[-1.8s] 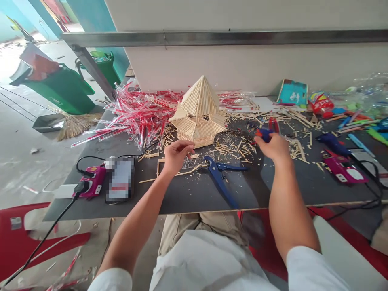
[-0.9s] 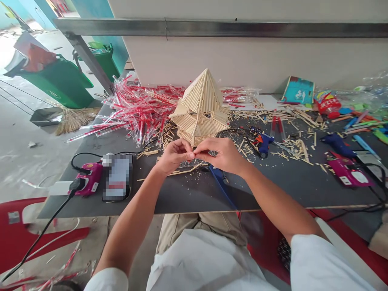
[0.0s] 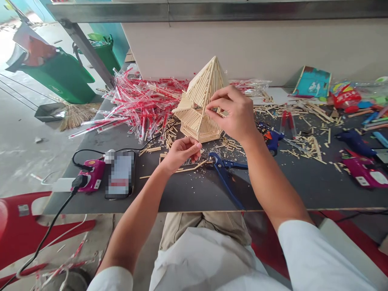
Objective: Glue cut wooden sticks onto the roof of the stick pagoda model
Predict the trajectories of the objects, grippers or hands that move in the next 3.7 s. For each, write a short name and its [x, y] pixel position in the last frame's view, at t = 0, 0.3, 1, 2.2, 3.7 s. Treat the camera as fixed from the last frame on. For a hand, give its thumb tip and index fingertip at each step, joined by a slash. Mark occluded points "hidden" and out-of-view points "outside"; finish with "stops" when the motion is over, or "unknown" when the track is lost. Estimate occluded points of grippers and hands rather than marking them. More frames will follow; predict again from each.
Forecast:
left hand: [203, 145]/[198, 150] [205, 146]/[199, 151] [208, 150]/[203, 154] [210, 152]/[204, 156] [181, 125]/[175, 129]
right hand: [208, 110]/[205, 108] [209, 109]/[204, 106] [208, 108]/[203, 107] [209, 108]/[205, 107] [236, 128]/[239, 133]

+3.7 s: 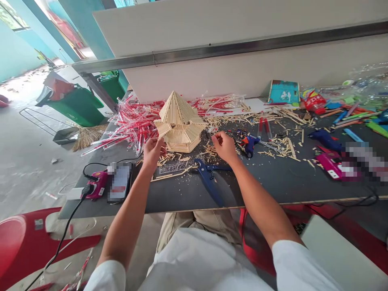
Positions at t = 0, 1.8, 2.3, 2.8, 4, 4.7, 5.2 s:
wooden stick pagoda model: [179, 124] [189, 132] [189, 132] [191, 130] [187, 126] stops
long wooden stick: [170, 176] [170, 176] [170, 176] [170, 176] [170, 176] [163, 180] [164, 167]
left hand: [165, 138]/[162, 142] [169, 123]/[175, 122] [171, 114]/[175, 115] unknown

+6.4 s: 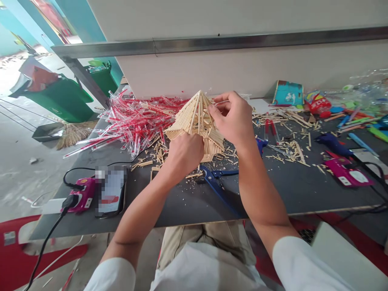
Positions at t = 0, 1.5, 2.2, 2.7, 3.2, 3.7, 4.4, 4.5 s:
long wooden stick: [199, 120] [201, 122] [200, 120] [201, 120] [200, 122] [199, 121] [200, 121] [193, 127]
left hand: [201, 143]/[196, 151] [204, 137]/[199, 148] [203, 138]/[200, 142] [205, 135]/[198, 140] [204, 138]/[202, 140] [205, 134]/[202, 139] [204, 136]/[201, 141] [197, 145]/[195, 151]
right hand: [208, 108]/[212, 104] [200, 103]/[215, 81] [197, 105]/[211, 83] [198, 102]/[210, 85] [198, 101]/[210, 86] [196, 104]/[209, 82] [199, 104]/[206, 86] [208, 102]/[207, 90]

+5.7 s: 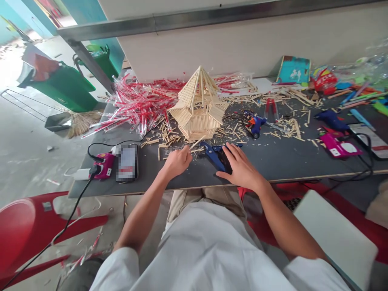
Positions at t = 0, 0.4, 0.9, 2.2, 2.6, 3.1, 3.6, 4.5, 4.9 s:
blue-handled cutter: [216, 158] [217, 155] [222, 163] [217, 156] [214, 158] [209, 156] [208, 155] stops
long wooden stick: [193, 145] [197, 133] [197, 135] [205, 142] [206, 142] [204, 143] stops
left hand: [189, 153]/[189, 157] [193, 143]/[190, 149] [192, 145]/[191, 151] [199, 149]/[202, 155] [200, 149]/[201, 159] [199, 150]/[198, 159] [198, 150]/[198, 159] stops
right hand: [216, 172]/[222, 147] [219, 163]/[225, 147] [225, 168]/[223, 161] [222, 160]/[216, 162] [218, 162]/[214, 160] [213, 163]/[210, 160] [212, 161]/[207, 160] [211, 161]/[209, 163] [209, 160]/[217, 171]

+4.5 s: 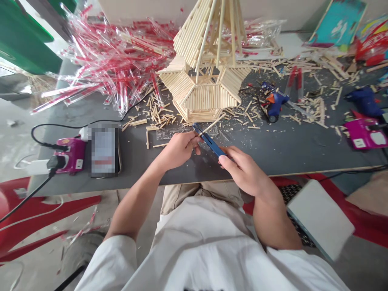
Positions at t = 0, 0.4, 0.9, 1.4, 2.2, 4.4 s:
blue hot glue gun: [275, 103] [275, 103] [275, 103] [275, 103] [275, 103] [339, 45]
blue-handled cutter: [212, 145] [209, 143] [218, 155] [241, 147] stops
long wooden stick: [207, 129] [206, 128] [196, 138] [187, 146] [187, 149] outside
cut wooden stick piece: hidden hidden hidden hidden [219, 120] outside
left hand: [200, 139]/[199, 149] [197, 138]/[199, 147] [204, 150]/[206, 161] [188, 151]/[185, 157] [188, 154]/[188, 153] [143, 18]/outside
right hand: [220, 155]/[214, 155] [215, 152]/[224, 165] [226, 160]/[236, 180] [244, 159]/[255, 157] [227, 118]/[222, 122] [318, 45]/[318, 52]

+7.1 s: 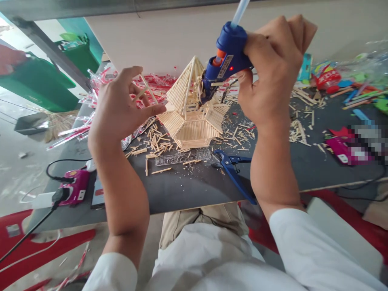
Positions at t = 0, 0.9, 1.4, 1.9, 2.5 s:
blue hot glue gun: [227, 57] [235, 44] [238, 41] [244, 36] [243, 30]
long wooden stick: [140, 95] [140, 96] [139, 96] [139, 97] [148, 97]
left hand: [168, 111]/[144, 71] [167, 112]/[145, 71] [165, 112]/[146, 72] [166, 111]/[149, 74] [169, 114]/[154, 75]
right hand: [241, 68]/[223, 45] [239, 66]/[231, 35] [243, 69]/[236, 27] [245, 61]/[247, 17] [248, 52]/[251, 5]

